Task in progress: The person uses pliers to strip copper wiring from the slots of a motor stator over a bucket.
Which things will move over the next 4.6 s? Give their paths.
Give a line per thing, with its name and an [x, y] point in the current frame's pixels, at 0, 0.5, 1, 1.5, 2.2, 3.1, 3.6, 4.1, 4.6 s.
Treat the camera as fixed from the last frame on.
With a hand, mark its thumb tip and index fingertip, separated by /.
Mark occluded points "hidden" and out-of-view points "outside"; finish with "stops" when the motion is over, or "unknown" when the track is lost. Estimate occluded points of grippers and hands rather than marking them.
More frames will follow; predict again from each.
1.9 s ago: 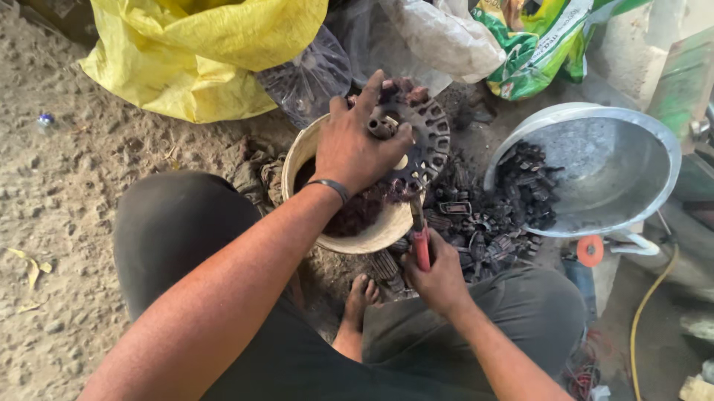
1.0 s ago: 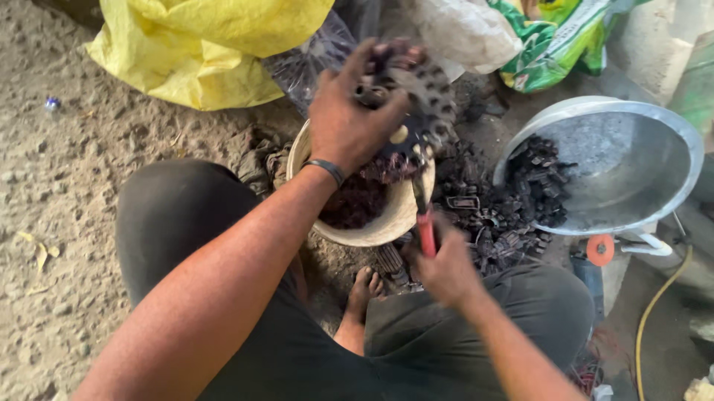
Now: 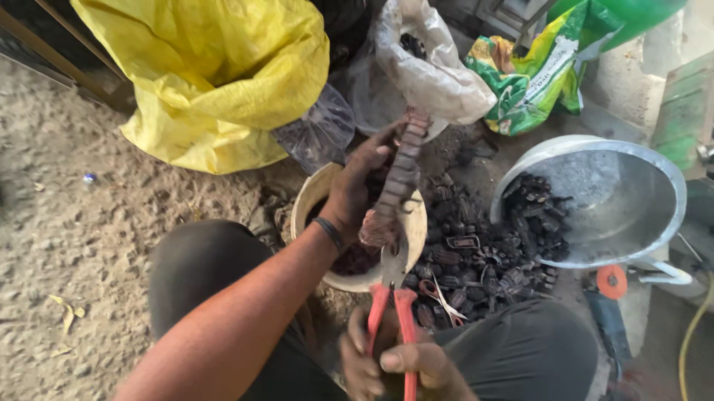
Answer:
round slotted motor stator: [397, 178] [409, 200] [400, 187] [398, 184] [400, 183] [373, 192] [367, 176] [371, 171] [375, 168]
red-handled pliers: [394, 295] [411, 307] [403, 288] [401, 274] [409, 275] [421, 255] [406, 273] [385, 251] [393, 250]
left hand: [382, 152]/[407, 130] [412, 193]/[381, 147] [405, 181]/[351, 141] [401, 182]/[346, 150] [408, 185]/[348, 150] [373, 175]/[340, 162] [378, 171]/[324, 137] [384, 168]/[325, 136] [388, 167]/[326, 132]
right hand: [386, 362]/[358, 342] [420, 364]/[405, 328] [407, 349]/[372, 294] [393, 316]/[366, 276] [405, 293]/[375, 290] [418, 268]/[437, 252] [406, 301]/[410, 291] [393, 270]/[362, 267] [394, 268]/[381, 283]

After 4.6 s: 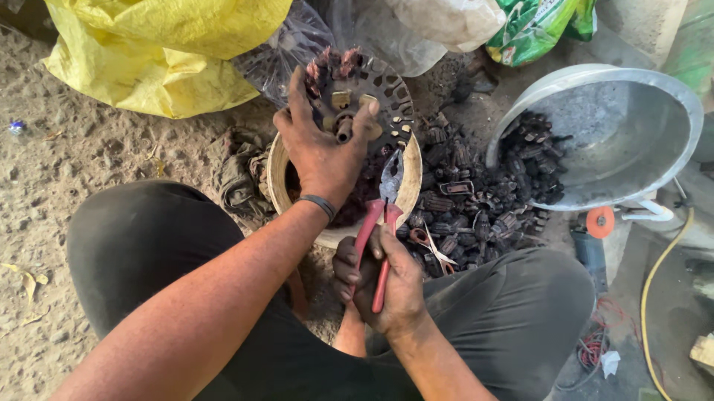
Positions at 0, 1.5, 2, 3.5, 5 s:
round slotted motor stator: [358, 111] [353, 114] [351, 126] [348, 122] [342, 124]
red-handled pliers: [383, 212] [368, 218] [374, 227] [400, 230] [397, 227]
left hand: [375, 110]/[294, 66] [373, 113]/[309, 62] [364, 108]/[310, 73] [338, 95]/[304, 72] [315, 105]/[298, 97]
right hand: [385, 231]/[370, 250] [381, 240]/[350, 244] [365, 255]/[372, 254] [395, 270]/[401, 237] [383, 255]/[393, 226]

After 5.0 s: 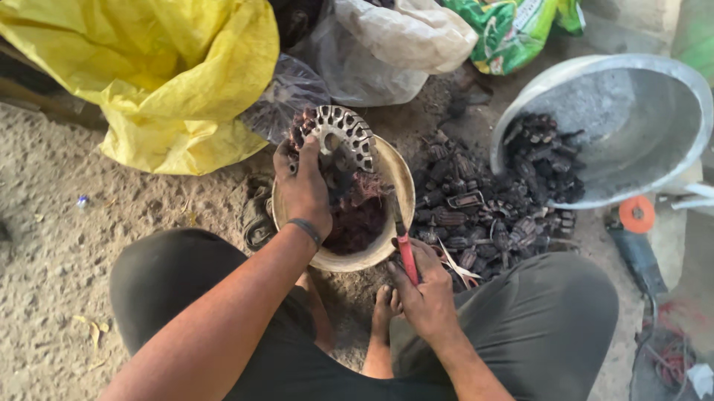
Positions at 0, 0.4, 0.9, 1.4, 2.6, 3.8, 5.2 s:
round slotted motor stator: [337, 154] [340, 163] [344, 157] [348, 147] [338, 160] [338, 165] [375, 158]
red-handled pliers: [402, 238] [410, 217] [403, 224] [396, 243] [390, 247] [375, 254] [401, 242]
left hand: [308, 142]/[297, 139] [316, 148]/[298, 158] [324, 140]/[292, 152] [322, 134]/[307, 127] [299, 131]/[305, 125] [310, 138]/[334, 108] [377, 140]/[365, 91]
right hand: [392, 267]/[399, 238] [399, 247]/[410, 217] [391, 245]/[399, 237] [396, 275]/[394, 282] [394, 292]/[399, 245] [382, 300]/[370, 260] [397, 274]/[401, 244]

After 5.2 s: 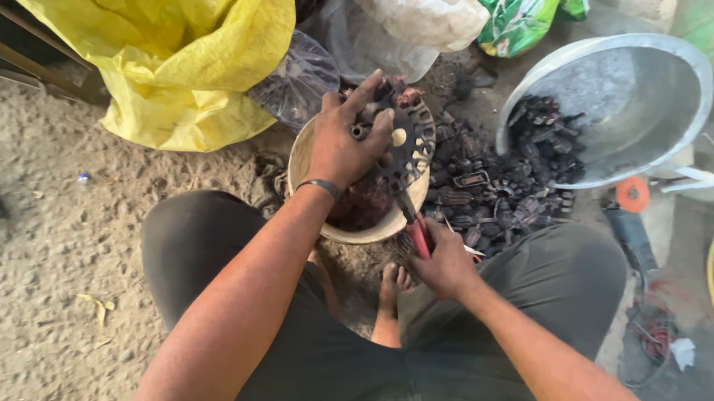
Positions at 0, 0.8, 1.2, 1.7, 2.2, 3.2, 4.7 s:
round slotted motor stator: [388, 136] [362, 122] [361, 127] [360, 130] [346, 148] [353, 163] [344, 144]
red-handled pliers: [414, 223] [435, 190] [440, 194] [449, 185] [418, 203] [416, 215] [404, 215]
left hand: [390, 118]/[377, 69] [345, 97]/[327, 86] [331, 109]/[353, 107] [335, 107]/[367, 110] [325, 116]/[361, 114] [338, 129]/[359, 127] [310, 116]/[362, 117]
right hand: [411, 254]/[414, 225] [447, 221]/[456, 204] [457, 212]/[457, 192] [472, 221]/[461, 190] [433, 239]/[426, 203] [425, 243]/[437, 218] [407, 250]/[409, 219]

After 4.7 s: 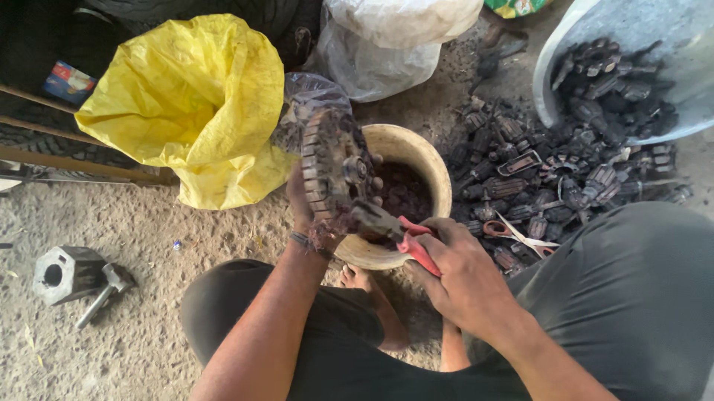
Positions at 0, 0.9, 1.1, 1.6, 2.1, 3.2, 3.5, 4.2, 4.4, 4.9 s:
round slotted motor stator: [338, 169] [346, 155] [347, 155] [359, 149] [371, 151] [356, 147] [363, 157] [366, 149] [370, 144] [371, 154]
red-handled pliers: [404, 234] [394, 238] [406, 252] [388, 246] [391, 239] [408, 221] [403, 240] [417, 228] [422, 230] [419, 240]
left hand: [298, 152]/[352, 137] [318, 150]/[353, 145] [323, 147]/[311, 146] [330, 146]/[321, 147] [339, 153]/[345, 152] [362, 148]/[300, 135] [344, 145]/[319, 133] [366, 139]/[318, 128] [362, 155]/[329, 123] [354, 140]/[349, 130]
right hand: [411, 270]/[410, 237] [387, 266]/[376, 272] [396, 263]/[388, 276] [397, 294]/[370, 263] [402, 274]/[376, 252] [407, 238]/[419, 243] [400, 273]/[392, 258] [413, 259]/[411, 238] [412, 266]/[409, 250] [404, 272]/[410, 267]

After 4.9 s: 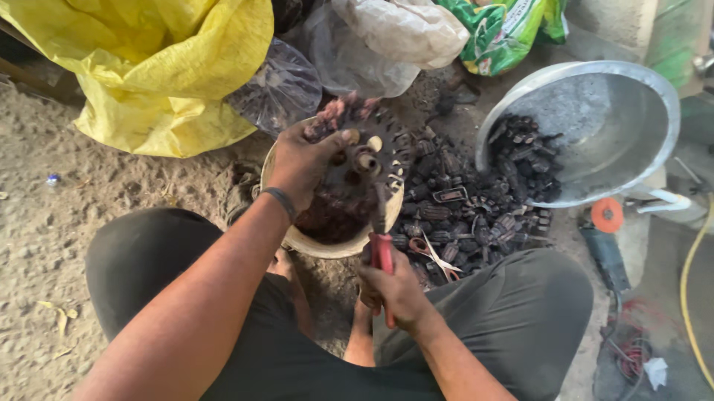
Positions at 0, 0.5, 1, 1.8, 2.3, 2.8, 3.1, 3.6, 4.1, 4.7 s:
round slotted motor stator: [359, 150] [343, 154] [328, 129] [325, 133] [345, 143] [345, 150] [352, 135] [331, 128] [328, 137] [358, 156]
red-handled pliers: [380, 243] [387, 215] [387, 257] [372, 260] [399, 220] [397, 241] [407, 227] [406, 255] [394, 245] [408, 187]
left hand: [350, 132]/[342, 122] [340, 140]/[319, 130] [312, 111]/[302, 116] [309, 113]/[297, 115] [340, 127]/[322, 134] [322, 123]/[315, 129] [324, 117]/[322, 105] [311, 106]/[297, 96] [311, 117]/[299, 117] [333, 135]/[325, 122]
right hand: [361, 271]/[365, 268] [388, 227]/[400, 210] [394, 291]/[377, 277] [386, 296]/[360, 274] [416, 260]/[411, 221] [397, 286]/[390, 268] [420, 279]/[413, 262] [393, 301]/[389, 291] [404, 295]/[402, 252] [396, 204]/[396, 183]

